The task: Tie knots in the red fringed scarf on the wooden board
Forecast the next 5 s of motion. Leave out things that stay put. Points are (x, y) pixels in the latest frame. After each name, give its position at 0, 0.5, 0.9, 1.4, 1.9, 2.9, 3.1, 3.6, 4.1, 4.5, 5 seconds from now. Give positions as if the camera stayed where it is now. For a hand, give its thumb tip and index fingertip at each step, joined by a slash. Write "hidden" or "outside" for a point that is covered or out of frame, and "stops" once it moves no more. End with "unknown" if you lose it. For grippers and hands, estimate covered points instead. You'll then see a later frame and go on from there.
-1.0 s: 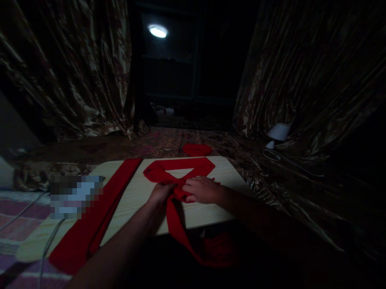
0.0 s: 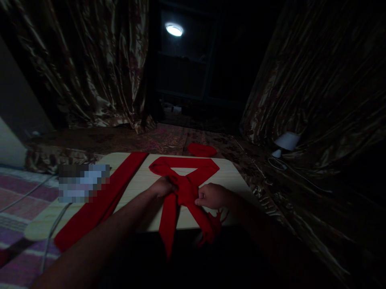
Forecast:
red fringed scarf: (186, 186) (184, 187) (177, 182) (177, 185) (179, 187) (178, 187) (178, 187) (179, 188) (189, 185) (194, 190) (194, 191)
left hand: (178, 191)/(178, 186) (180, 193)/(180, 183) (175, 198)/(171, 200) (163, 208)/(160, 207) (172, 200)/(168, 202) (172, 201)/(172, 201) (170, 205)/(174, 204) (132, 229)/(140, 232) (190, 183)/(192, 184) (190, 179)/(192, 185) (194, 193)/(194, 191)
right hand: (197, 204)/(202, 203) (190, 188)/(186, 182) (179, 197)/(178, 184) (177, 195)/(178, 185) (182, 196)/(183, 190) (182, 190)/(181, 191) (182, 191)/(181, 191) (181, 191)/(180, 190) (184, 187)/(184, 187) (196, 196)/(201, 196) (206, 164)/(203, 158)

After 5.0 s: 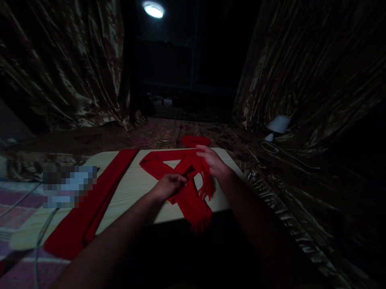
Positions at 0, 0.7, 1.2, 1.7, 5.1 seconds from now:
red fringed scarf: (187, 181) (182, 178) (181, 176) (180, 179) (182, 175)
left hand: (186, 184)/(187, 182) (176, 192)/(178, 184) (177, 193)/(176, 178) (169, 184)/(163, 177) unknown
right hand: (196, 154)/(194, 148) (180, 166)/(179, 157) (184, 149)/(187, 145) (180, 172)/(173, 166) (191, 172)/(181, 165)

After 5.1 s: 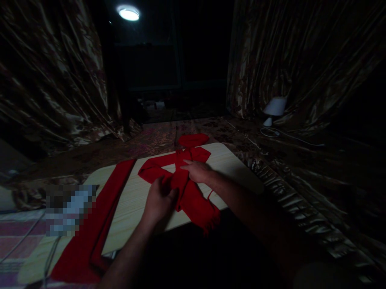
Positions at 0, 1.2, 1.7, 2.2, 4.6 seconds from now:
right hand: (191, 174)/(180, 168) (187, 171)/(182, 171) (186, 168)/(177, 164) (180, 172)/(175, 169) (185, 210)/(184, 207)

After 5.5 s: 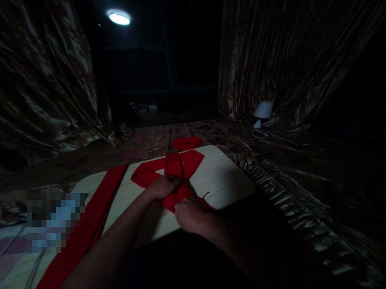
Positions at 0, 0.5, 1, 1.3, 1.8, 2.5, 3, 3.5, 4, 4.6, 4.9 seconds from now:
red fringed scarf: (180, 181) (179, 185) (178, 185) (176, 184) (174, 186) (175, 187) (176, 188) (174, 189) (180, 190) stops
right hand: (179, 214)/(178, 214) (177, 209)/(179, 211) (176, 210)/(181, 209) (181, 209)/(182, 208) (182, 207)/(184, 206) (188, 212)/(180, 209) (185, 209)/(180, 200) (193, 208)/(185, 196) (197, 214)/(199, 206) (203, 211)/(199, 208) (186, 192)/(182, 180)

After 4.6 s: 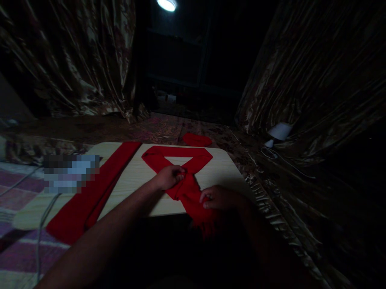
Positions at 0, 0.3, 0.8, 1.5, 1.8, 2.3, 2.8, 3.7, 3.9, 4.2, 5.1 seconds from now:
red fringed scarf: (187, 180) (187, 179) (182, 173) (180, 173) (180, 173) (180, 173) (177, 173) (179, 172) (177, 173) (179, 173) (182, 172)
left hand: (185, 176)/(186, 173) (187, 188)/(190, 178) (171, 167)/(174, 159) (168, 174)/(166, 167) (168, 175)/(166, 169) (163, 170)/(164, 165) (169, 175)/(171, 169) (172, 169)/(172, 170) (171, 171)/(171, 170) (171, 172)/(173, 166) (173, 176)/(176, 168)
right hand: (204, 205)/(201, 202) (192, 184)/(190, 172) (194, 171)/(192, 167) (205, 171)/(205, 170) (205, 171)/(205, 170) (202, 168)/(199, 168) (184, 180)/(179, 180) (184, 170)/(180, 169) (185, 173)/(181, 172) (189, 172)/(184, 172) (191, 172)/(189, 172)

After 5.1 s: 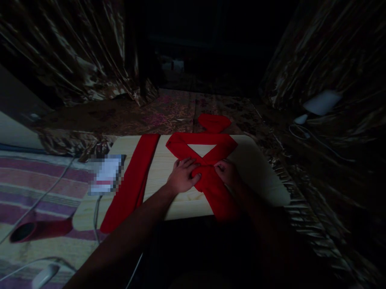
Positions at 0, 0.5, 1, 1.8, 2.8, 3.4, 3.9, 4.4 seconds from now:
left hand: (199, 175)/(201, 165) (193, 171)/(195, 162) (191, 185)/(189, 171) (194, 187)/(193, 172) (194, 187)/(193, 172) (190, 185)/(188, 168) (191, 183)/(188, 169) (196, 186)/(194, 172)
right hand: (217, 168)/(215, 169) (217, 171)/(215, 169) (226, 175)/(225, 172) (228, 177)/(226, 177) (228, 177)/(226, 177) (228, 174)/(226, 175) (229, 173)/(228, 174) (222, 181)/(218, 175)

